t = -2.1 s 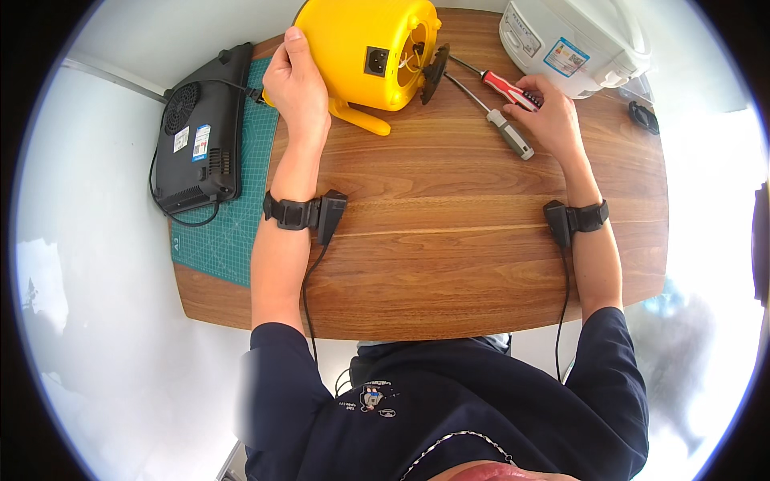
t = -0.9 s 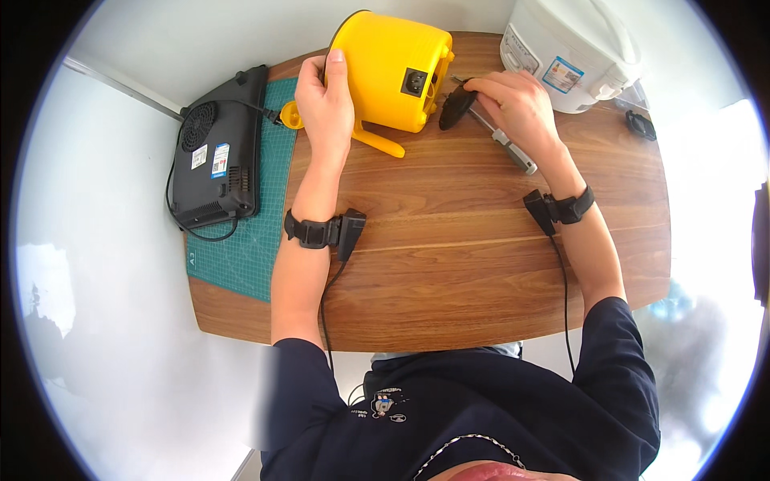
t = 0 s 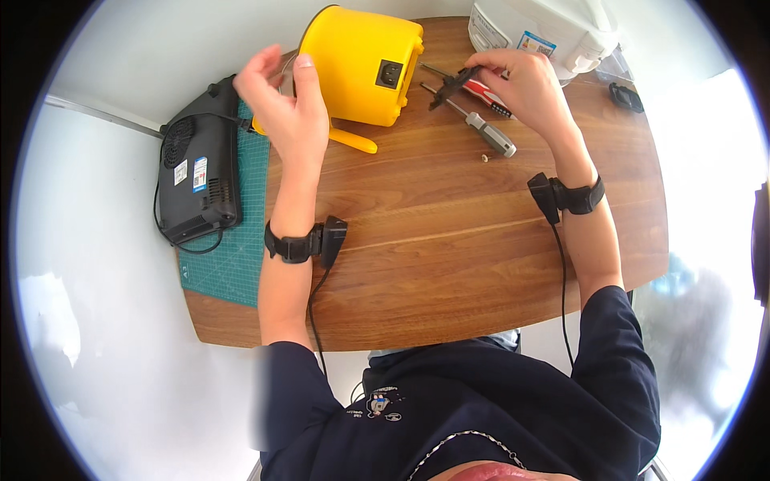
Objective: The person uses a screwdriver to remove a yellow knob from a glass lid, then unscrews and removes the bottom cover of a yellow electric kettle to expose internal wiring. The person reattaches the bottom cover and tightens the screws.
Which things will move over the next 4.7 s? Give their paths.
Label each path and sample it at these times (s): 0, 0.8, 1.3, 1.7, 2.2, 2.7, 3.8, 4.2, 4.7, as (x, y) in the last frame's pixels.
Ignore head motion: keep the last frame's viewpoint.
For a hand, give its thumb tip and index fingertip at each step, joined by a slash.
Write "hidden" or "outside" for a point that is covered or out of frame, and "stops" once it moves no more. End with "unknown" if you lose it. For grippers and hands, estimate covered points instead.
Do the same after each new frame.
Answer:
yellow electric kettle: (359, 66) (359, 66) (359, 66) (359, 66) (359, 66) (359, 66) (358, 66) (339, 61) (365, 71)
black round bottom cover: (454, 87) (468, 62) (481, 28) (415, 74) (343, 176) (289, 165) (273, 166) stops
small metal screw: (485, 158) (447, 127) (411, 103) (359, 112) (311, 125) (278, 136) stops
left hand: (306, 56)/(291, 49) (503, 184)/(504, 180) (387, 115)/(389, 104) (284, 133)/(285, 130) (272, 113)/(272, 104) (255, 98)/(253, 95) (299, 62)/(320, 61) (264, 73)/(287, 62) (277, 86)/(299, 68)
right hand: (483, 70)/(473, 61) (493, 54)/(489, 46) (514, 33)/(512, 24) (455, 71)/(451, 59) (386, 156)/(374, 150) (326, 177)/(325, 172) (477, 132)/(488, 118) (478, 131)/(490, 116) (485, 131)/(489, 111)

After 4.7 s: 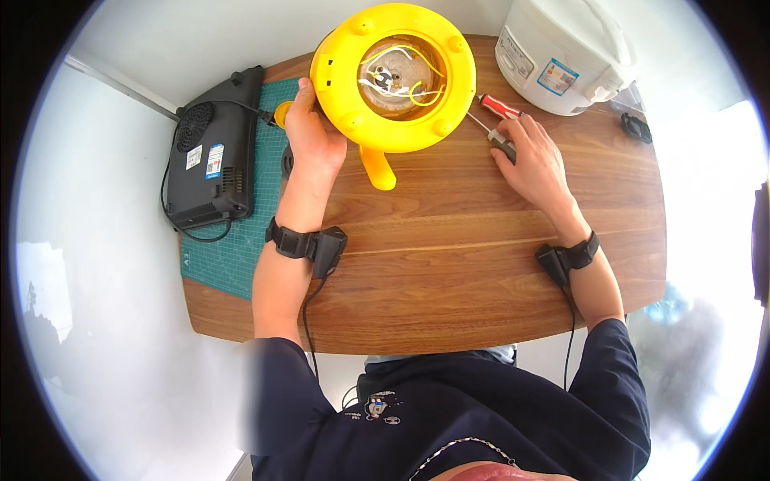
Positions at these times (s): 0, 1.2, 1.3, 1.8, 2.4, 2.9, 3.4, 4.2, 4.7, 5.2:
yellow electric kettle: (393, 79) (427, 139) (427, 143) (431, 134) (433, 131) (441, 122) (447, 112) (454, 117) (472, 120) (515, 159)
dark metal inner pot: (397, 77) (429, 145) (428, 150) (432, 137) (434, 133) (445, 124) (369, 68) (379, 75) (386, 84) (444, 108)
left hand: (303, 82)/(327, 67) (362, 104)/(385, 101) (363, 103)/(384, 99) (367, 105)/(391, 101) (365, 106)/(392, 101) (357, 92)/(387, 87) (352, 88)/(382, 83) (357, 92)/(382, 81) (354, 86)/(372, 83) (392, 118)/(399, 116)
right hand: (499, 150)/(505, 132) (498, 150)/(502, 127) (499, 150)/(501, 127) (499, 150)/(500, 125) (493, 154)/(496, 127) (508, 140)/(508, 115) (511, 137)/(516, 100) (516, 137)/(518, 102) (520, 137)/(519, 106) (517, 143)/(518, 111)

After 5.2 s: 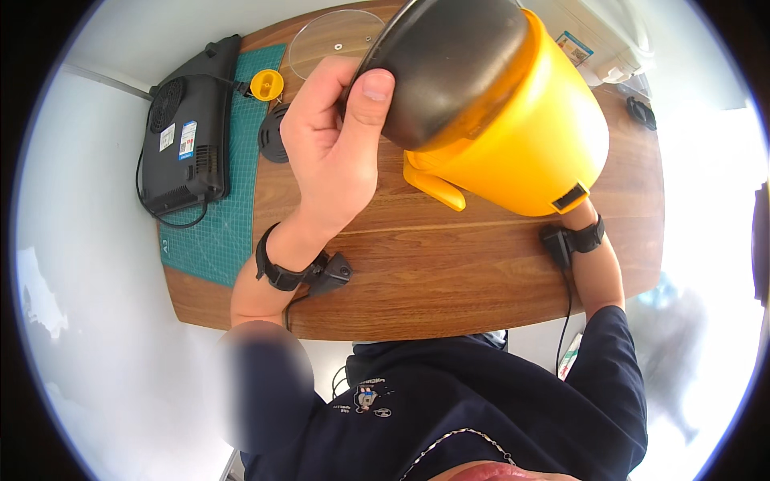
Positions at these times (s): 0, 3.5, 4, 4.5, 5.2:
yellow electric kettle: (523, 135) (409, 126) (425, 108) (444, 95) (444, 93)
dark metal inner pot: (445, 70) hidden hidden (444, 88) (448, 89)
right hand: (521, 117)/(524, 82) (494, 199)/(523, 95) (517, 146)/(528, 79) (543, 106)/(520, 64) (532, 97)/(506, 70)

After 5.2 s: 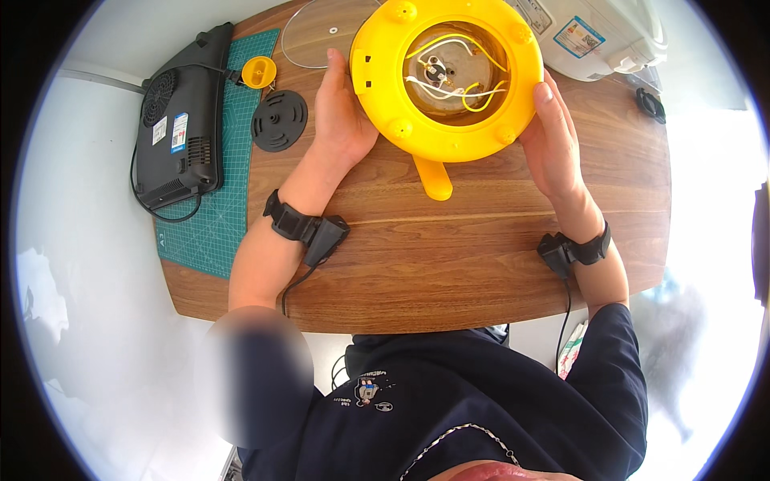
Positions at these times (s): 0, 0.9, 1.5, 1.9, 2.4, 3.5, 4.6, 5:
yellow electric kettle: (445, 77) (448, 75) (458, 80) (440, 72) (443, 77) (346, 10) (321, 3) outside
black round bottom cover: (279, 120) (279, 120) (279, 120) (279, 120) (279, 120) (279, 120) (280, 136) (291, 149)
dark metal inner pot: (450, 72) (353, 19) (343, 26) (444, 55) (445, 64) outside outside outside
left hand: (333, 54)/(379, 43) (344, 47)/(399, 34) (343, 72)/(387, 69) (476, 164)/(442, 140) (472, 161)/(446, 152) (227, 22)/outside (216, 27)/outside (223, 23)/outside
right hand: (541, 83)/(512, 54) (537, 79)/(506, 63) (537, 82)/(500, 64) (587, 67)/(531, 46) (561, 72)/(504, 59) (482, 102)/(466, 91) (302, 148)/(276, 110) (348, 162)/(341, 137)

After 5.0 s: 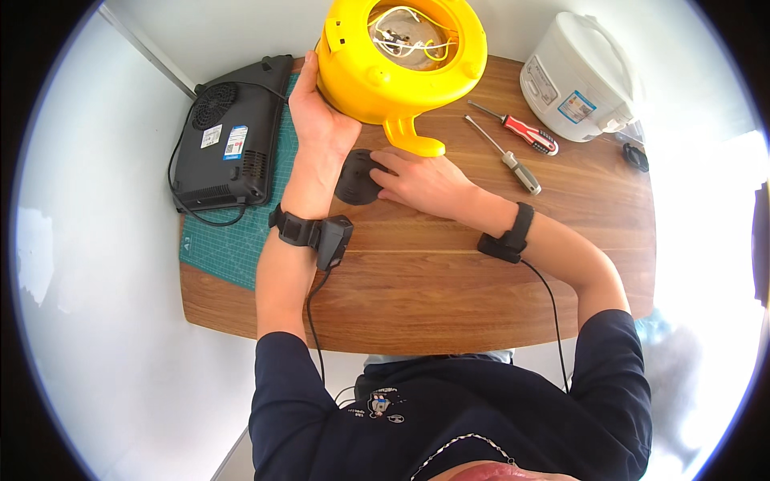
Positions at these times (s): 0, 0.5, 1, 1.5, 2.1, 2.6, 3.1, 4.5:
yellow electric kettle: (402, 58) (399, 68) (410, 71) (416, 67) (425, 87) (438, 111) (446, 118) (440, 116)
black round bottom cover: (360, 177) (409, 193) (415, 197) (434, 204) (520, 105) (502, 114) (494, 115) (469, 114)
dark metal inner pot: (409, 34) (412, 41) (421, 49) (428, 52) (441, 83) (432, 97) hidden hidden
left hand: (309, 55)/(333, 34) (308, 58)/(332, 38) (316, 59)/(342, 38) (324, 60)/(347, 41) (349, 70)/(371, 57) (367, 82)/(392, 75) (373, 91)/(401, 82) (376, 99)/(400, 89)
right hand: (386, 200)/(384, 178) (437, 214)/(431, 181) (426, 223)/(417, 193) (452, 211)/(437, 201) (515, 90)/(528, 64) (495, 81)/(496, 69) (478, 86)/(492, 73) (474, 110)/(480, 71)

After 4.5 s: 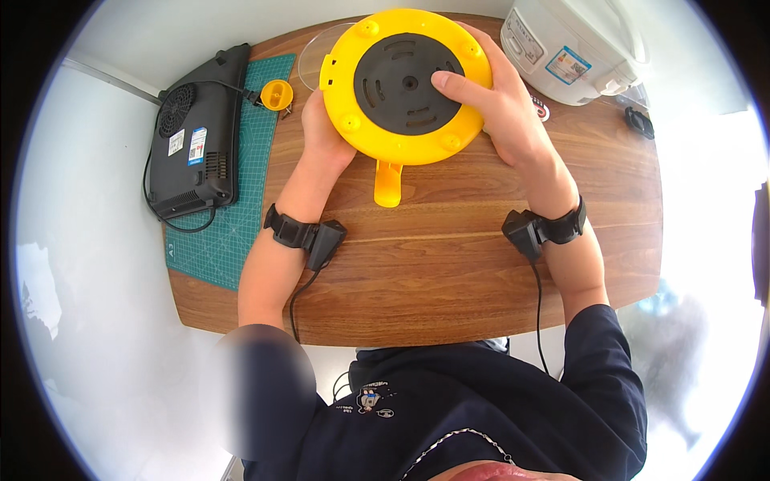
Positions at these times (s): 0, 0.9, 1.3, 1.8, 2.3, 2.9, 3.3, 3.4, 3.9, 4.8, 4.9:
yellow electric kettle: (403, 87) (395, 68) (308, 48) (290, 47) (275, 46) (291, 40) (327, 29) (352, 31) (400, 67) (425, 91) (425, 93)
black round bottom cover: (409, 83) (400, 55) (314, 23) (298, 13) (274, 13) (289, 7) (330, 4) (360, 12) (425, 65) (440, 87) (441, 88)
small metal screw: (285, 113) (285, 113) (285, 113) (285, 113) (286, 115) (300, 127) (397, 97) (422, 68) (441, 62) (434, 83) (433, 82)
left hand: (334, 77)/(359, 62) (306, 70)/(327, 50) (213, 62)/(231, 37) (200, 66)/(216, 39) (201, 70)/(212, 46) (216, 68)/(229, 43) (245, 60)/(264, 36) (263, 57)/(283, 34) (305, 63)/(330, 42) (348, 82)/(373, 68) (353, 85)/(377, 70)
right hand: (435, 75)/(443, 31) (502, 27)/(465, 15) (442, 67)/(437, 60) (315, 121)/(318, 113) (297, 118)/(298, 104) (315, 123)/(317, 121) (421, 96)/(419, 90) (449, 80)/(450, 71) (451, 70)/(458, 59) (451, 85)/(444, 72) (449, 84)/(443, 72)

